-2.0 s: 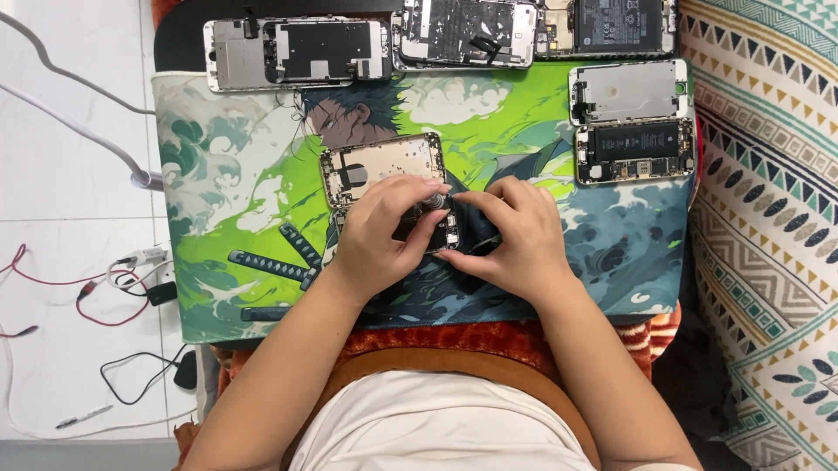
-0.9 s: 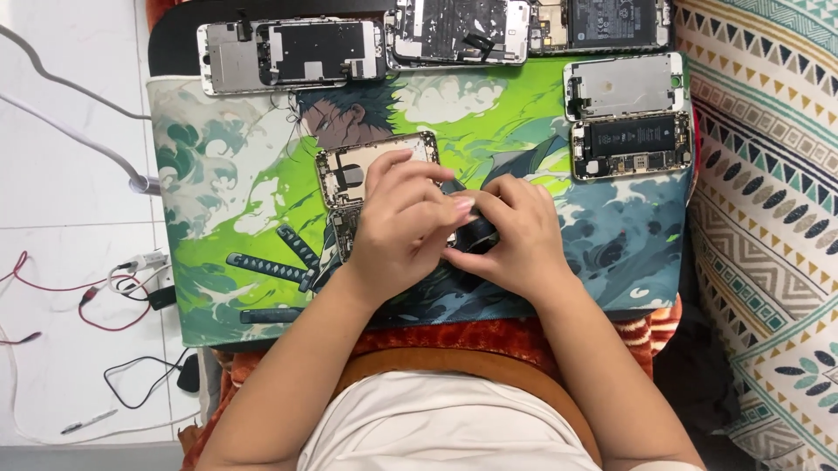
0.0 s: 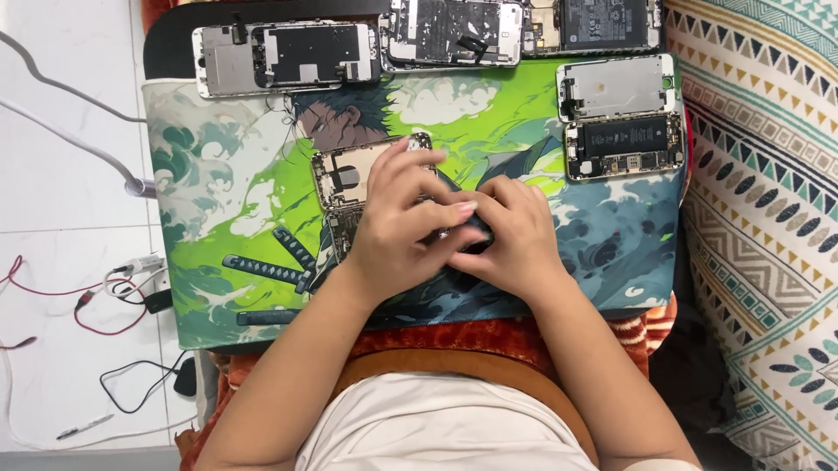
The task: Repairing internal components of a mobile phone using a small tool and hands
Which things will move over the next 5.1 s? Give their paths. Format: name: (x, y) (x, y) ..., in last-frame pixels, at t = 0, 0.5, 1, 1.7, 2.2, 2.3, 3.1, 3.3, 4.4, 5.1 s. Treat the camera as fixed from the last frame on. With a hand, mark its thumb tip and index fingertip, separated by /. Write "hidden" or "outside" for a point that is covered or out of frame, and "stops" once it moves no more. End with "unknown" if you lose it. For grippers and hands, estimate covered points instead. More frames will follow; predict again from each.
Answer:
small gray precision screwdriver: (456, 216) (394, 181) (332, 145) (350, 141) (357, 154) (358, 151) (353, 149) (358, 149) (423, 221) (434, 222)
left hand: (483, 222)/(472, 212) (467, 212)/(476, 180) (350, 158)/(294, 108) (370, 162)/(331, 113) (374, 170)/(338, 125) (376, 168)/(341, 123) (373, 165)/(337, 120) (376, 166)/(341, 117) (433, 232)/(422, 199) (439, 229)/(441, 201)
right hand: (443, 244)/(455, 199) (438, 246)/(462, 208) (437, 252)/(448, 199) (438, 239)/(449, 195) (393, 180)/(394, 166) (395, 177)/(395, 168) (392, 172)/(392, 167) (395, 167)/(394, 165) (439, 251)/(454, 236) (441, 250)/(449, 223)

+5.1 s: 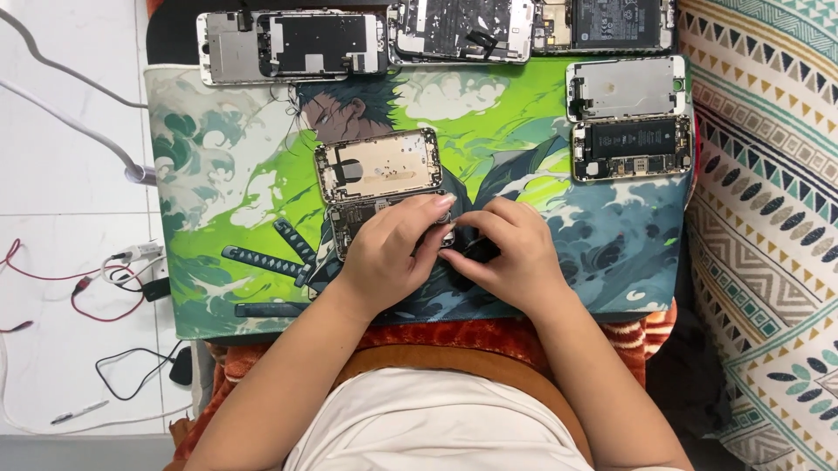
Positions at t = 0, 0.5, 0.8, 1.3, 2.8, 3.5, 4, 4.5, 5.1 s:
small gray precision screwdriver: (443, 218) hidden hidden hidden (360, 147) (367, 149) (354, 156) stops
left hand: (447, 225)/(451, 198) (471, 226)/(476, 228) (479, 227)/(473, 237) (486, 249)/(480, 242) (380, 166)/(342, 118) (386, 165)/(350, 120) (380, 170)/(320, 130) stops
right hand: (448, 247)/(457, 220) (453, 243)/(464, 222) (452, 243)/(463, 221) (455, 245)/(462, 219) (472, 224)/(479, 242) (454, 219)/(455, 211) (400, 181)/(404, 172) stops

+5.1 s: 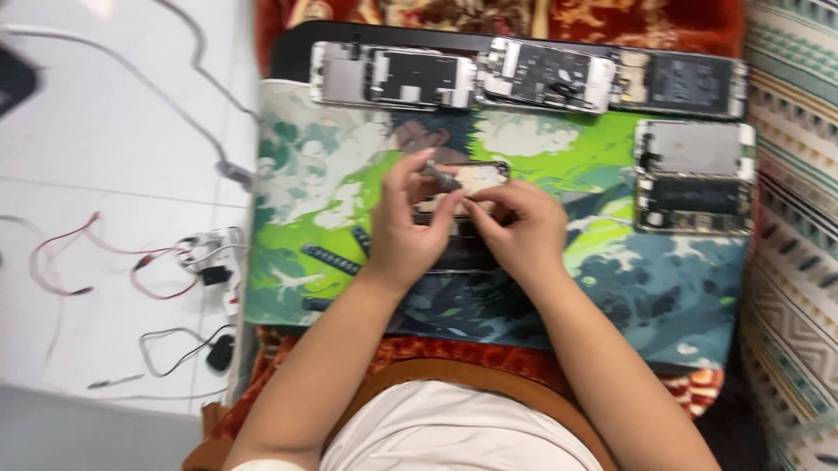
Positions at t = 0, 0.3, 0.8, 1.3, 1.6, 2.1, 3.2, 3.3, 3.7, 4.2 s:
small gray precision screwdriver: (440, 177) (444, 174) (446, 177) (443, 180) (444, 181) (451, 198) (491, 230) (494, 232) (494, 232) (503, 243)
left hand: (460, 192)/(424, 151) (462, 190)/(430, 147) (464, 193)/(434, 150) (462, 197)/(425, 152) (461, 198)/(426, 156) (469, 214)/(442, 174) (498, 240)/(495, 211) (500, 242)/(502, 211) (500, 243)/(503, 214) (507, 251)/(515, 224)
right hand: (471, 206)/(472, 199) (471, 201)/(474, 194) (474, 202)/(475, 195) (469, 206)/(472, 200) (469, 210)/(472, 200) (553, 227)/(548, 254) (487, 275)/(516, 232) stops

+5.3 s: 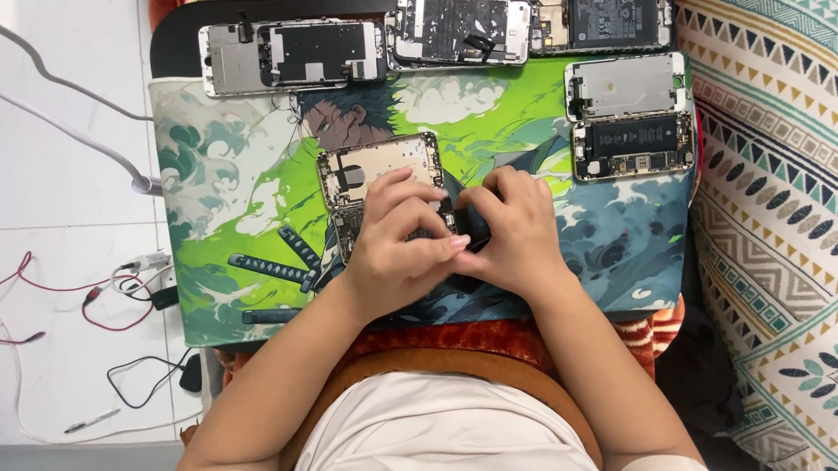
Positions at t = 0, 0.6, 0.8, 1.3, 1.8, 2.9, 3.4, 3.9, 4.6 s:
small gray precision screwdriver: hidden (409, 204) (360, 144) (389, 171) (430, 208) (418, 196) (421, 197) (404, 202) (440, 236)
left hand: (475, 251)/(465, 244) (432, 209)/(417, 183) (377, 162)/(333, 117) (414, 190)/(366, 141) (443, 215)/(430, 179) (434, 214)/(403, 167) (437, 209)/(420, 166) (424, 214)/(397, 173) (443, 243)/(450, 216)
right hand: (446, 240)/(462, 208) (438, 249)/(460, 205) (435, 250)/(459, 205) (443, 219)/(451, 199) (453, 208)/(456, 210) (449, 213)/(445, 208) (446, 217)/(454, 202) (460, 219)/(473, 230) (437, 254)/(460, 208)

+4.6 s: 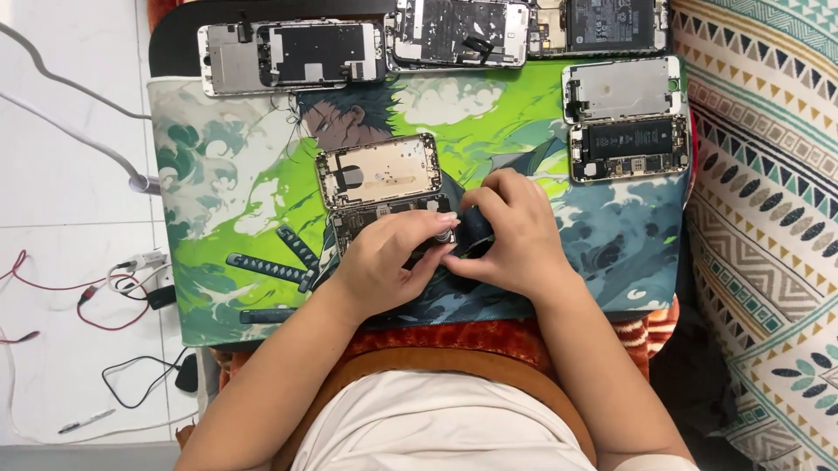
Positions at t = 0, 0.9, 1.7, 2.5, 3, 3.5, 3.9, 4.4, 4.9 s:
small gray precision screwdriver: (445, 234) hidden hidden (355, 156) (403, 197) (414, 201) (429, 211) (421, 211) (394, 191)
left hand: (448, 241)/(455, 214) (462, 255)/(460, 258) (459, 259)/(474, 255) (369, 170)/(338, 127) (426, 204)/(398, 173) (429, 213)/(408, 180) (441, 218)/(437, 195) (429, 212)/(431, 191) (403, 202)/(389, 167)
right hand: (440, 252)/(463, 206) (437, 249)/(467, 217) (439, 244)/(468, 216) (434, 250)/(463, 218) (439, 214)/(441, 204) (436, 220)/(437, 210) (441, 214)/(445, 216) (435, 230)/(444, 205) (432, 256)/(454, 205)

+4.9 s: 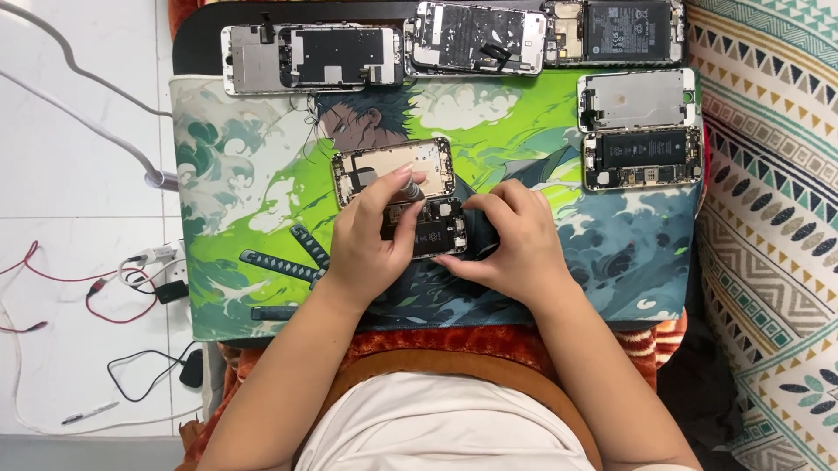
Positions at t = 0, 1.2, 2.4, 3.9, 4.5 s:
small gray precision screwdriver: (410, 191) (431, 213) (428, 210) (432, 206) hidden
left hand: (417, 202)/(407, 167) (438, 209)/(443, 218) (432, 200)/(436, 212) (453, 214)/(427, 183) (440, 225)/(469, 201)
right hand: (443, 257)/(466, 207) (441, 255)/(462, 203) (442, 252)/(462, 201) (455, 216)/(455, 212) (461, 208)/(471, 222)

